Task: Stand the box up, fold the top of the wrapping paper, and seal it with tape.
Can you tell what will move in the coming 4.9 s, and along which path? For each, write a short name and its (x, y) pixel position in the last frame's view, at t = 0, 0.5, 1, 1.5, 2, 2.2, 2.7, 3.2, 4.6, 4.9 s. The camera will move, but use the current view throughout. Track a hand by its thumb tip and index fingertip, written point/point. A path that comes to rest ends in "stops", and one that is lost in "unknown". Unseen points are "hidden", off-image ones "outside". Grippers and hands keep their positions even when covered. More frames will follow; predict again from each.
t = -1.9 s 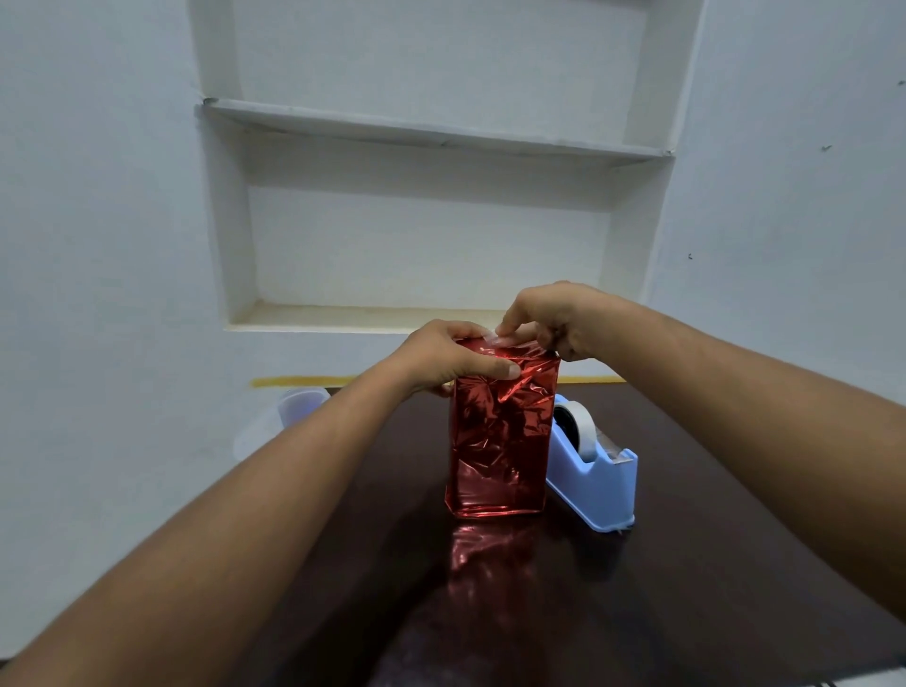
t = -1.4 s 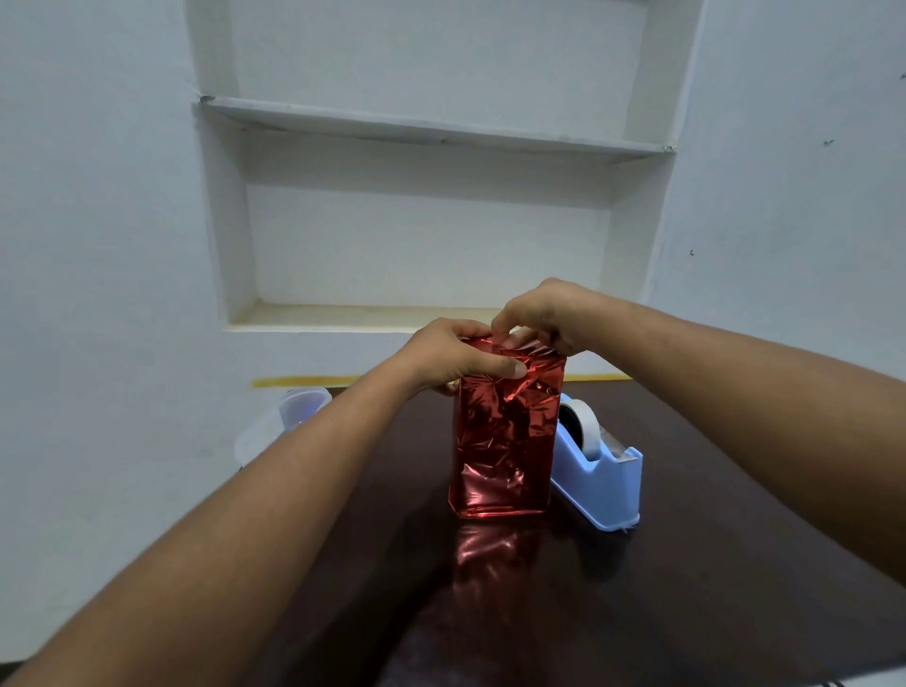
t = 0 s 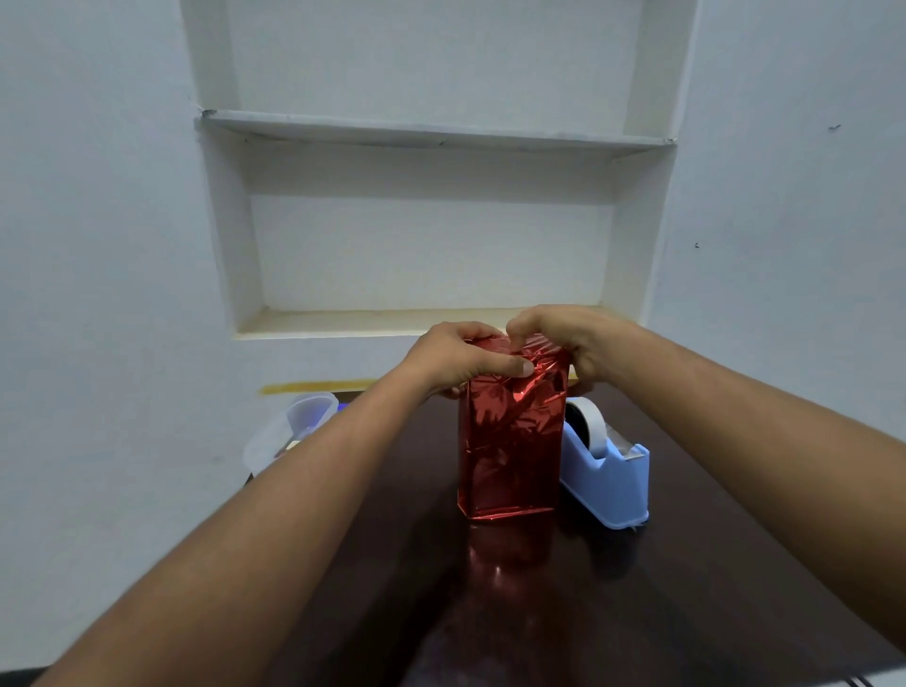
left hand: (541, 367)/(515, 340) (466, 377)/(455, 301) (508, 348)/(516, 329) (507, 300)/(518, 285) (526, 304)/(527, 305) (529, 262)/(523, 268) (544, 262)/(531, 261) (522, 308)/(514, 313) (518, 332)/(510, 328) (516, 338)/(507, 330)
right hand: (514, 354)/(512, 355) (496, 346)/(504, 356) (528, 368)/(504, 338) (522, 339)/(518, 347) (521, 332)/(518, 343) (521, 329)/(516, 340) (521, 334)/(517, 341) (526, 333)/(521, 310) (534, 329)/(547, 307) (529, 338)/(550, 311)

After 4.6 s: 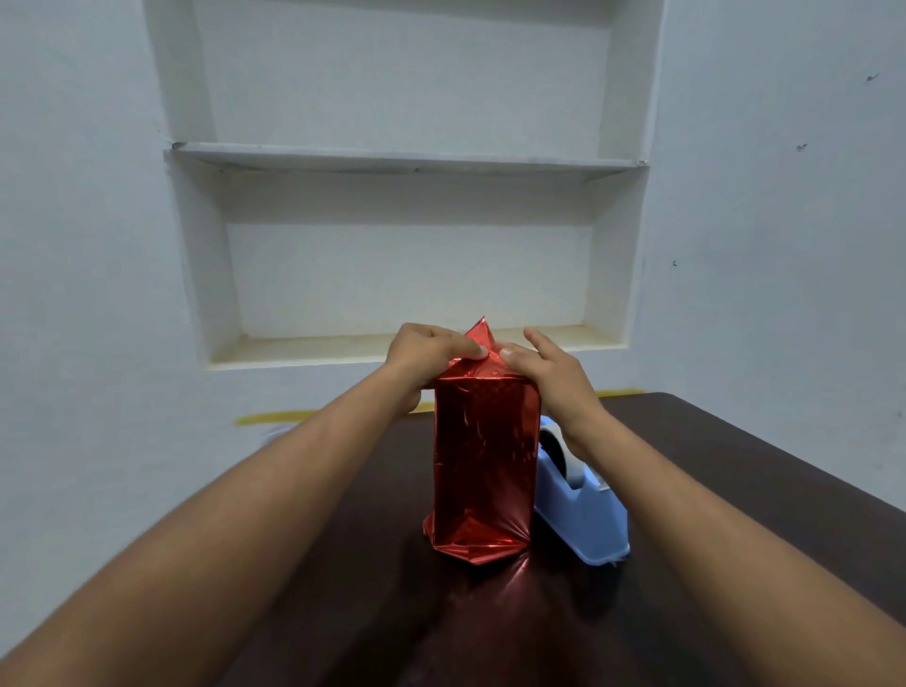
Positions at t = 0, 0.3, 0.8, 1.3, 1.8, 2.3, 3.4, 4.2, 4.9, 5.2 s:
strip of clear tape: hidden hidden hidden hidden hidden hidden hidden (607, 509) (549, 350) (504, 333)
left hand: (485, 360)/(477, 355) (483, 366)/(474, 358) (484, 362)/(440, 340) (469, 376)/(466, 377) (464, 364)/(462, 375) stops
right hand: (499, 357)/(515, 333) (492, 367)/(519, 337) (490, 367)/(521, 334) (490, 372)/(514, 338) (487, 359)/(509, 341) (587, 463)/(598, 479) (601, 501)/(586, 486) (612, 510)/(604, 522) (549, 351)/(555, 359) (512, 329)/(510, 338)

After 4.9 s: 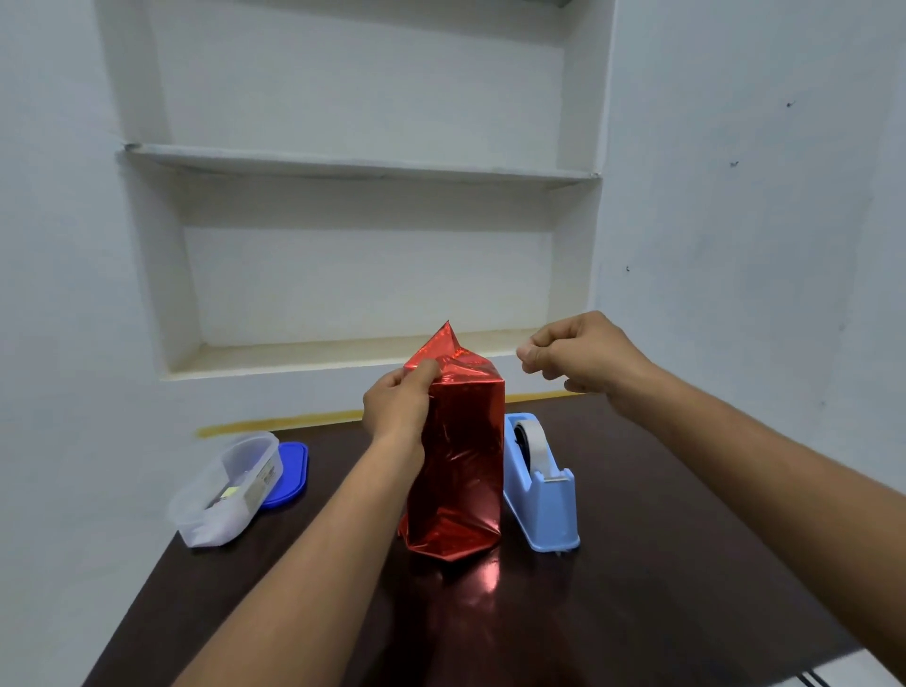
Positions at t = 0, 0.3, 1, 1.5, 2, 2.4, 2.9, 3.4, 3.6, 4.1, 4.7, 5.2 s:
box wrapped in shiny red paper: (459, 453) (460, 453) (461, 455) (461, 454) (457, 456) (455, 458) (456, 457) (455, 455) (454, 455) (453, 454) (461, 472) (445, 448)
strip of clear tape: (518, 351) (476, 336) (440, 358) (441, 362) (436, 368) (439, 370) (443, 370) (448, 367) (448, 369) hidden hidden hidden
left hand: (437, 367)/(434, 376) (439, 367)/(436, 376) (438, 363)/(438, 373) (441, 362)/(437, 373) (427, 355)/(432, 374) (433, 365)/(421, 373) (432, 365)/(422, 373) (424, 365)/(421, 374) (414, 364)/(416, 373) (404, 362)/(401, 373) (407, 351)/(407, 364) (458, 366)/(444, 359)
right hand: (518, 352)/(524, 360) (483, 332)/(481, 341) (445, 357)/(456, 356) (443, 364)/(451, 365) (442, 364)/(450, 360) (442, 365)/(451, 360) (438, 365)/(465, 363) (454, 365)/(471, 357) (441, 366)/(480, 345) (463, 352)/(451, 344) (419, 404)/(439, 388) (481, 406)/(450, 389)

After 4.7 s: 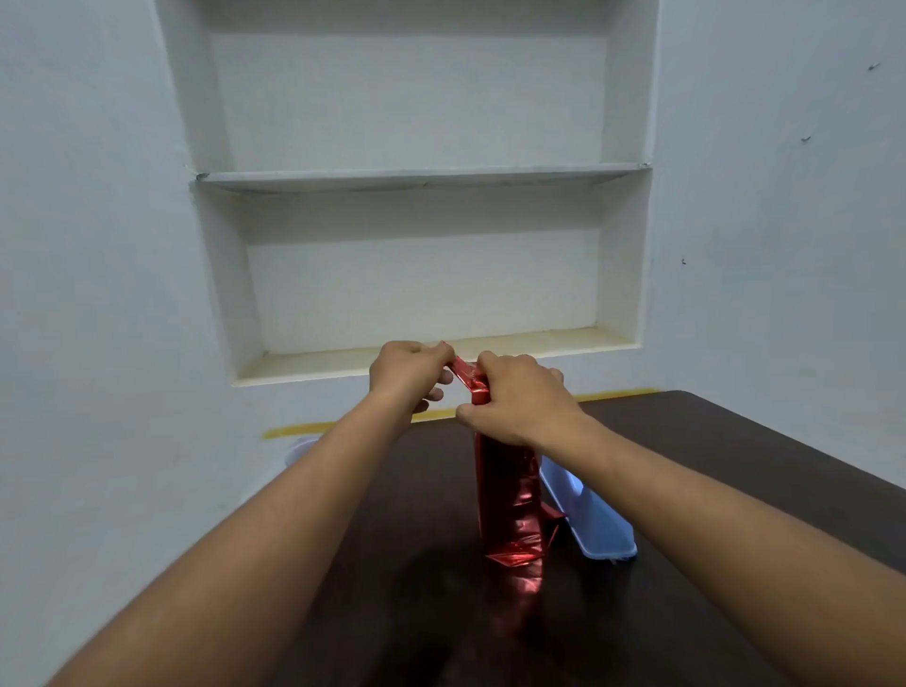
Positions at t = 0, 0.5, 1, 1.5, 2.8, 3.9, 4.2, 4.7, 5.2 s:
box wrapped in shiny red paper: (508, 475) (492, 451) (492, 458) (494, 455) (491, 462) stops
left hand: (451, 355)/(452, 368) (502, 369)/(488, 362) (501, 346)/(489, 352) (499, 334)/(492, 340) (484, 366)/(471, 354) (478, 373)/(471, 371) stops
right hand: (464, 407)/(484, 391) (527, 409)/(495, 391) (495, 376)/(513, 386) (506, 363)/(491, 371) (505, 380)/(487, 341) (491, 352)/(486, 349) (591, 422)/(579, 421) (587, 468)/(594, 484) (595, 460)/(595, 462)

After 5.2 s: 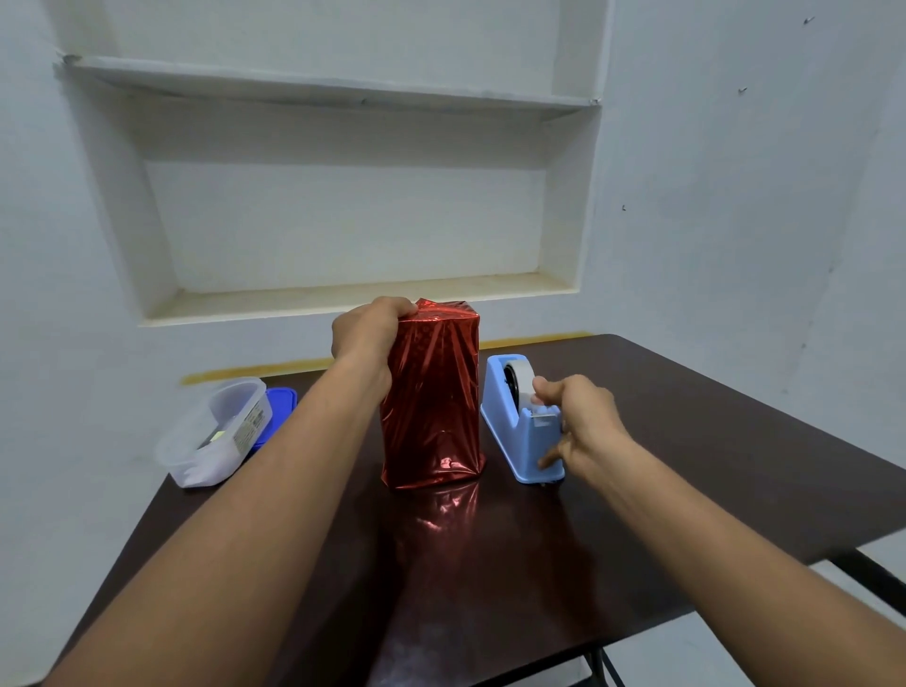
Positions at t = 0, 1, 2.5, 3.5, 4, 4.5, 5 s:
strip of clear tape: hidden (546, 434) (406, 288) (417, 296) stops
left hand: (421, 309)/(411, 309) (414, 314)/(407, 313) (416, 311)/(407, 310) (418, 307)/(406, 306) (419, 311)/(412, 313) (410, 300)/(391, 306) (405, 297)/(400, 310)
right hand: (534, 394)/(533, 396) (549, 438)/(549, 456) (413, 282)/(396, 285) (419, 290)/(388, 275) (414, 303)/(403, 286) (410, 304)/(421, 277) (416, 298)/(393, 275)

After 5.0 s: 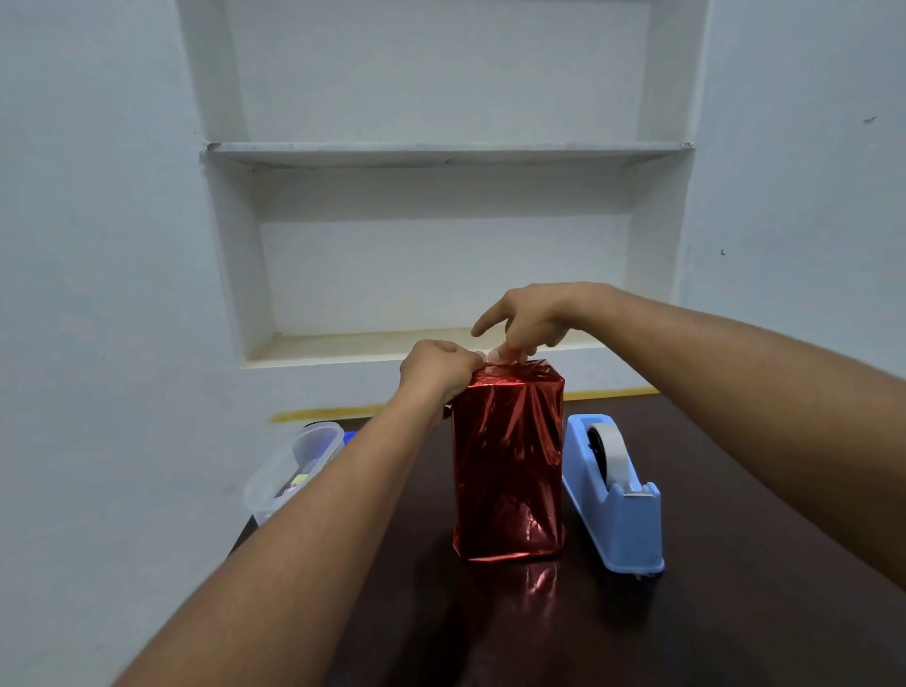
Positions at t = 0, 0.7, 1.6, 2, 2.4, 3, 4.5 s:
box wrapped in shiny red paper: (508, 462) (507, 463) (508, 465) (507, 463) (506, 455) (482, 439) (480, 446)
left hand: (483, 354)/(477, 367) (482, 358)/(477, 373) (479, 355)/(482, 368) (498, 400)/(471, 351) (460, 385)/(461, 372) (431, 415)/(430, 470) (522, 286)/(515, 289)
right hand: (494, 356)/(472, 331) (521, 362)/(524, 350) (515, 372)/(504, 367) (520, 401)/(523, 360) (530, 382)/(538, 345) (544, 425)/(514, 427) (493, 424)/(498, 373)

